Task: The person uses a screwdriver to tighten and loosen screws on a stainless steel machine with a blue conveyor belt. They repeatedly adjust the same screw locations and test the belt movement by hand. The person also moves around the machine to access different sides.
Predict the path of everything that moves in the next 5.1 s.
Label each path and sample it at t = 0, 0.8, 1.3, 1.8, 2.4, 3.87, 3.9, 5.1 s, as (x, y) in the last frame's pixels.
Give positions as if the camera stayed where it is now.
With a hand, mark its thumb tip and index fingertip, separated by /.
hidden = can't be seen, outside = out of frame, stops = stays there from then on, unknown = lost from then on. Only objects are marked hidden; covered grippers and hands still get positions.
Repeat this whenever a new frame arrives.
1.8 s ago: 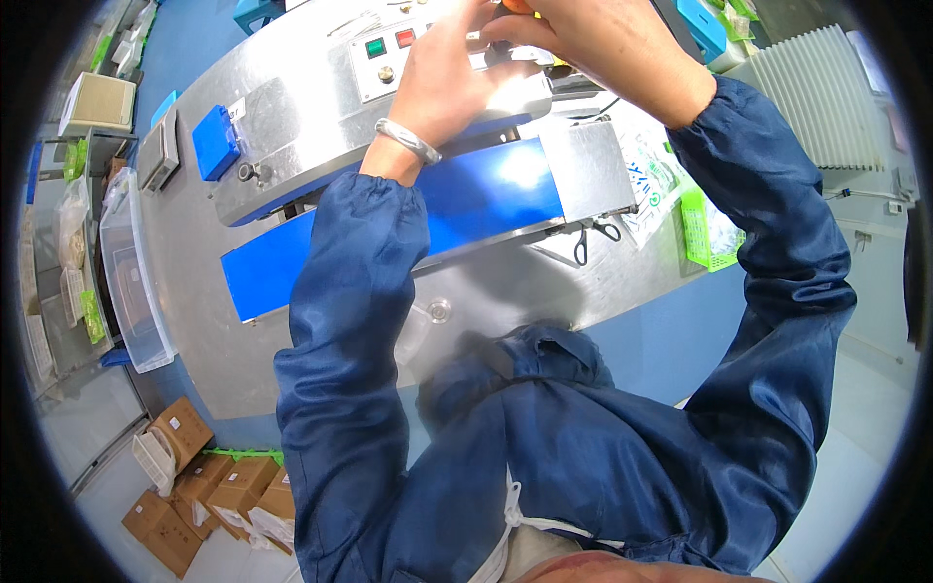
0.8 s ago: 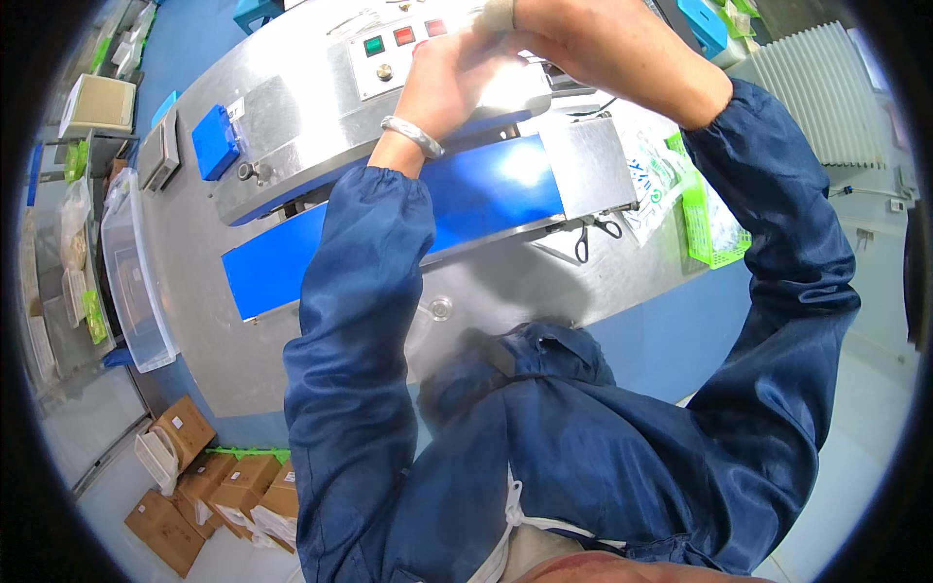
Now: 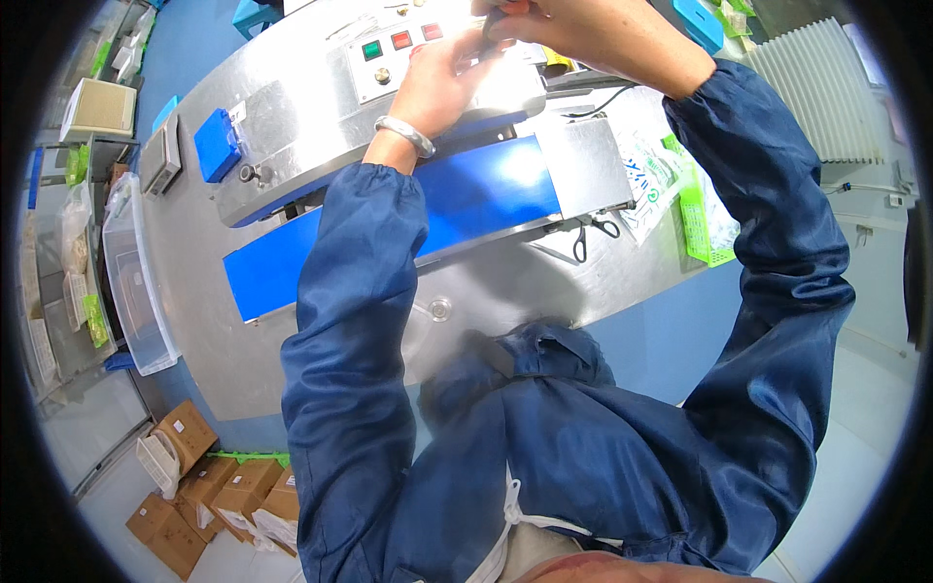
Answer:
orange and black screwdriver: (496, 17) (522, 34) (217, 170) (191, 199) (189, 204) (206, 179) (208, 177) (194, 179)
left hand: (501, 65)/(496, 42) (428, 116)/(425, 95) (268, 188)/(262, 178) (266, 188)/(264, 180) (265, 188)/(263, 180) (230, 172)/(221, 158) (231, 173)/(222, 157) (227, 172)/(202, 157)
right hand: (509, 32)/(509, 20) (539, 2)/outside (222, 138)/(218, 129) (192, 174)/(177, 171) (189, 180)/(171, 178) (172, 194)/(159, 169) (175, 190)/(161, 168) (188, 184)/(170, 170)

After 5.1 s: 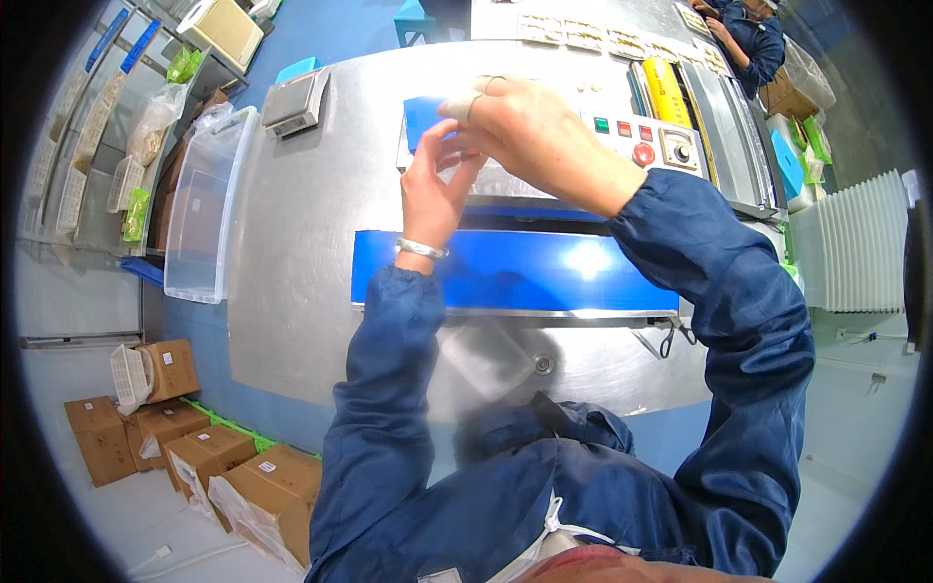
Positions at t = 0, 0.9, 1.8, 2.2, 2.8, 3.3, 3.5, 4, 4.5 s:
orange and black screwdriver: (455, 141) (451, 127) (448, 144) (444, 151) (444, 141) (449, 135) (446, 136) (450, 140) (559, 208)
left hand: (479, 157)/(456, 127) (472, 155)/(454, 130) (472, 162)/(456, 138) (461, 160)/(446, 136) (461, 159)/(443, 134) (478, 157)/(451, 125) (470, 156)/(450, 131) (473, 162)/(449, 130) (451, 199)/(447, 192)
right hand: (468, 143)/(453, 117) (463, 141)/(456, 113) (467, 151)/(459, 132) (460, 157)/(466, 137) (454, 159)/(451, 126) (459, 149)/(455, 121) (459, 153)/(445, 125) (460, 152)/(457, 128) (596, 184)/(594, 171)

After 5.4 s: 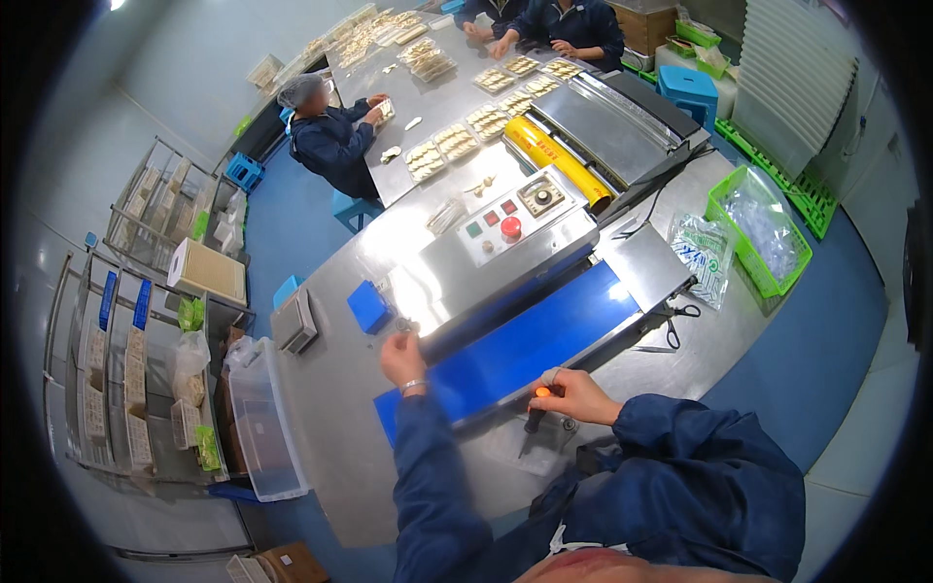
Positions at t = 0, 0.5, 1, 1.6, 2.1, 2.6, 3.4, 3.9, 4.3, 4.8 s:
orange and black screwdriver: (536, 414) (560, 419) (563, 416) (567, 421) (507, 341) (376, 330) (370, 321) (373, 309) (364, 313) (362, 322)
left hand: (410, 332)/(405, 336) (411, 334)/(405, 338) (409, 333)/(404, 338) (412, 333)/(408, 337) (421, 374)/(415, 369) (444, 406)/(442, 401) (447, 401)/(446, 396) (443, 402)/(442, 398) (447, 404)/(446, 399) (423, 383)/(420, 380)
right hand: (536, 402)/(535, 391) (557, 411)/(557, 398) (561, 412)/(558, 400) (564, 422)/(565, 411) (520, 327)/(514, 314) (380, 319)/(364, 305) (371, 321)/(364, 306) (374, 316)/(369, 302) (365, 320)/(360, 308) (367, 322)/(363, 316)

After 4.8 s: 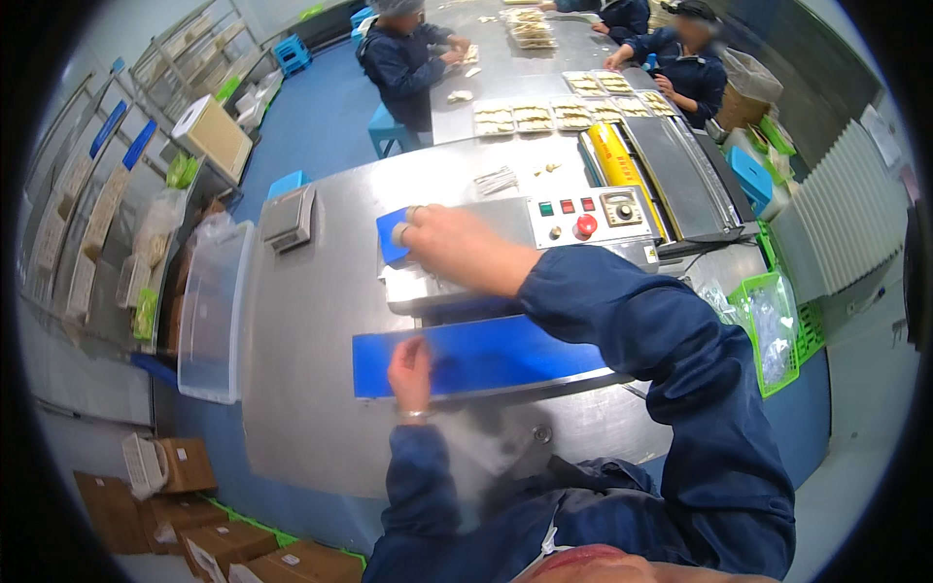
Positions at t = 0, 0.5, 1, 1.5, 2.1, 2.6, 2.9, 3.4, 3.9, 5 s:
orange and black screwdriver: (410, 254) (407, 247) (405, 241) (405, 246) (405, 252) (410, 248) (414, 250) (428, 239) (423, 258) (435, 260)
left hand: (425, 342)/(420, 337) (421, 264)/(400, 239) (426, 258)/(415, 238) (429, 255)/(414, 247) (430, 261)/(424, 247) (435, 255)/(414, 226) (438, 261)/(421, 229) (450, 254)/(438, 228) (439, 311)/(431, 302) (435, 300)/(448, 306)
right hand: (416, 256)/(413, 247) (406, 272)/(403, 259) (415, 256)/(411, 245) (407, 265)/(399, 259) (403, 259)/(387, 244) (409, 257)/(401, 250) (408, 257)/(402, 243) (417, 248)/(424, 229) (419, 247)/(417, 232) (423, 247)/(439, 233)

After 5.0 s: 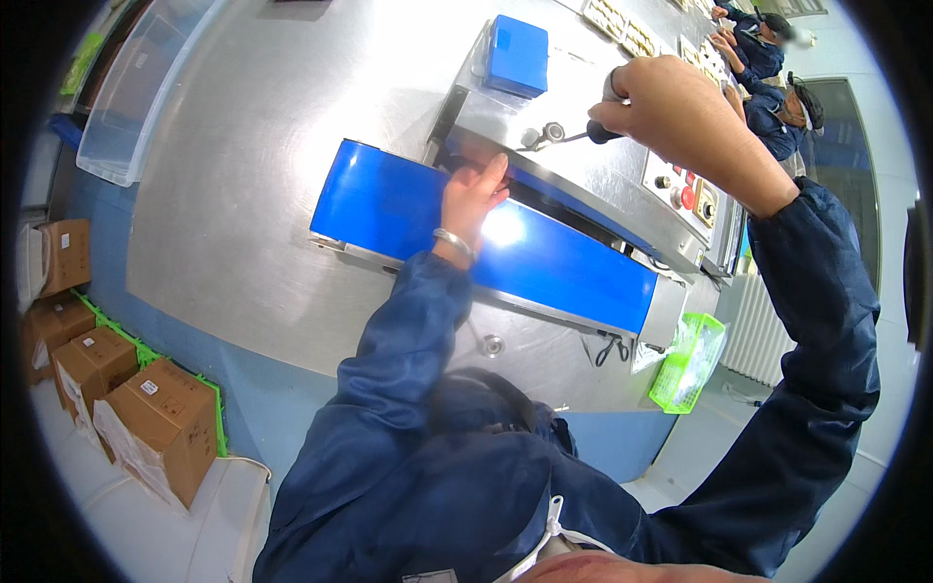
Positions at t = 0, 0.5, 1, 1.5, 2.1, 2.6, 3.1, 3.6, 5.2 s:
orange and black screwdriver: (595, 133) (591, 131) (592, 141) (732, 227) (723, 261) (723, 260) (720, 254) (722, 254) (596, 153)
left hand: (500, 157)/(497, 167) (500, 160)/(501, 169) (499, 158)/(498, 166) (528, 167)/(521, 154) (607, 260)/(605, 251) (603, 260)/(600, 252) (603, 261)/(601, 252) (599, 260)/(597, 252) (515, 190)/(505, 164)
right hand: (601, 110)/(621, 109) (602, 132)/(607, 113) (606, 146)/(627, 144) (739, 243)/(742, 227) (732, 269)/(737, 258) (736, 260)/(736, 254) (729, 260)/(733, 252) (726, 263)/(735, 252) (628, 152)/(626, 153)

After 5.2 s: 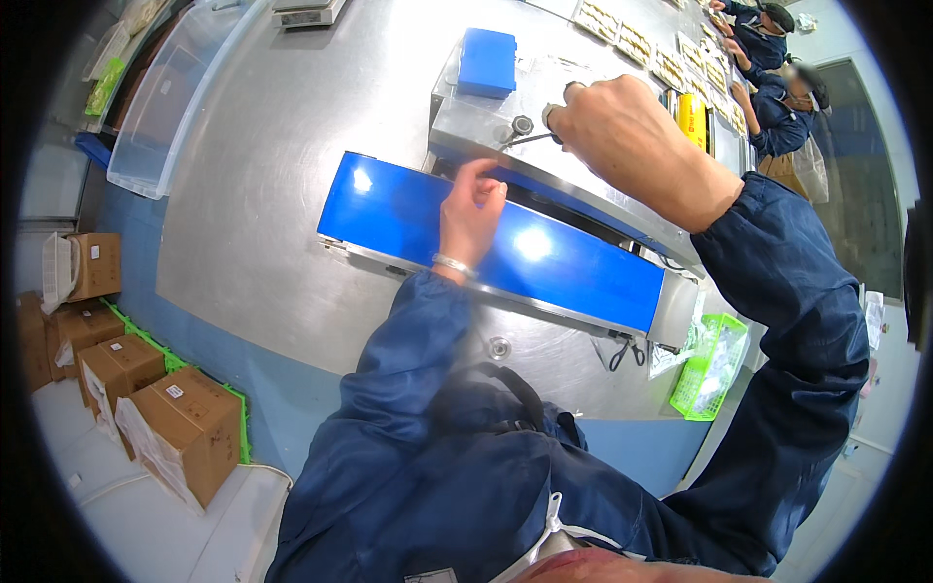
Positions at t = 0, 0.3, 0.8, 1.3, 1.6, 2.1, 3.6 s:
orange and black screwdriver: (555, 136) (558, 136) (540, 129) (548, 136) (647, 201) (660, 355) (565, 371)
left hand: (500, 186)/(490, 163) (502, 189)/(493, 174) (500, 181)/(505, 181) (497, 182)/(499, 180) (425, 151)/(410, 137) (416, 126)/(401, 118) (395, 336)/(387, 340)
right hand: (587, 130)/(584, 131) (588, 131)/(586, 132) (554, 113)/(557, 111) (572, 134)/(590, 142) (652, 223)/(647, 209) (665, 358)/(652, 363) (564, 382)/(568, 371)

